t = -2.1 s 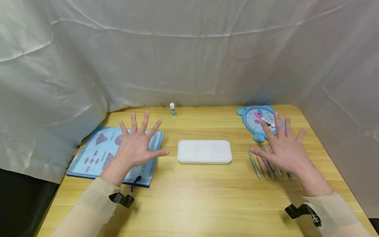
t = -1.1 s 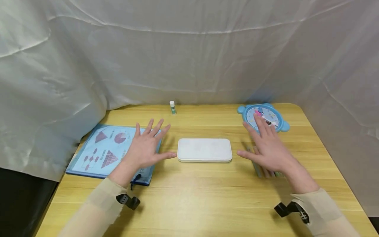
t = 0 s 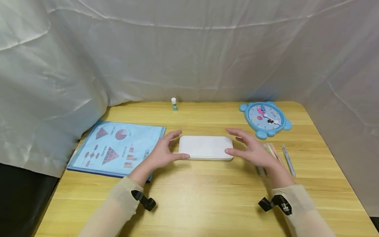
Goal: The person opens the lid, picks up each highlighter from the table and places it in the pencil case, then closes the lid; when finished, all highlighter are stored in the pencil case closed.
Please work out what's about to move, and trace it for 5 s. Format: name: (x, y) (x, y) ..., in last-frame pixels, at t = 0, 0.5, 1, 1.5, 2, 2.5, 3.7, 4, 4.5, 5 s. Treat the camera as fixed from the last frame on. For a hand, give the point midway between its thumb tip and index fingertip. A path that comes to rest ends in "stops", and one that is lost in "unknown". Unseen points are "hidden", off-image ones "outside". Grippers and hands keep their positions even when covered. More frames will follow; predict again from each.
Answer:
right hand: (227, 140) (218, 145) (215, 147) (214, 148) (213, 148) (213, 148) (219, 137) (223, 132) (227, 127) (228, 122)

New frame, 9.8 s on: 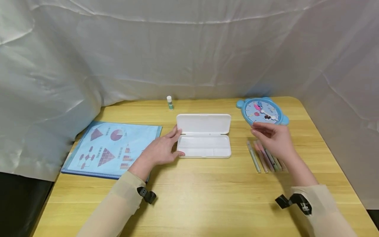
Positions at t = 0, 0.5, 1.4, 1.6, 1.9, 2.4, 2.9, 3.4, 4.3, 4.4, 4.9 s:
gray-green highlighter: (253, 157) (253, 157) (251, 155) (250, 154) (250, 148) (245, 138) (225, 133) (207, 136) (204, 144) stops
right hand: (253, 128) (257, 152) (253, 159) (252, 158) (254, 154) (248, 143) (229, 137) (210, 138) (207, 143) (208, 142) (223, 134)

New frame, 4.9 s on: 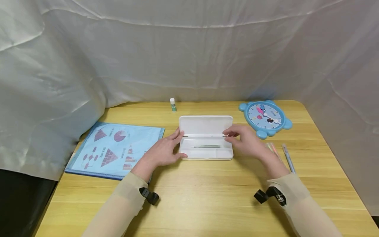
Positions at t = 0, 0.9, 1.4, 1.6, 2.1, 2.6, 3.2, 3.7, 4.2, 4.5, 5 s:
orange highlighter: (263, 155) (263, 155) (265, 159) (264, 160) (259, 161) (252, 153) (233, 142) (213, 138) (207, 143) stops
right hand: (226, 136) (267, 149) (267, 167) (266, 168) (263, 167) (260, 157) (240, 143) (220, 139) (212, 143) (212, 144) (223, 136)

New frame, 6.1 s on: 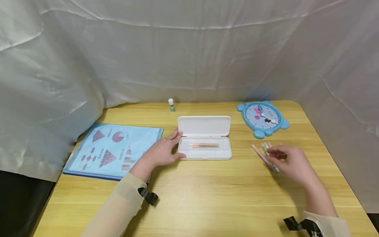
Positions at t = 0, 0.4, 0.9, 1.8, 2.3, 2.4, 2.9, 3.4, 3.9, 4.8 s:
purple highlighter with pink cap: (264, 158) (264, 158) (262, 159) (249, 141) (233, 138) (228, 137) (212, 138) (207, 140) stops
right hand: (267, 156) (269, 165) (266, 167) (256, 147) (239, 140) (235, 139) (220, 138) (214, 141) (214, 141) (236, 141)

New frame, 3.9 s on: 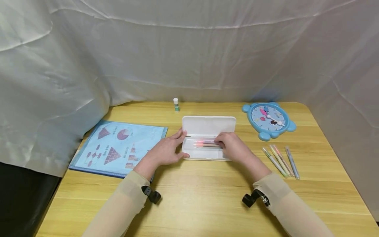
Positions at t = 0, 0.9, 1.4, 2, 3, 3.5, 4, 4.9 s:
white and green highlighter: (275, 162) hidden hidden (273, 159) (269, 163) (262, 152) (243, 141) (209, 137)
right hand: (218, 142) (241, 142) (257, 150) (276, 164) (276, 171) (271, 159) (252, 145) (218, 138)

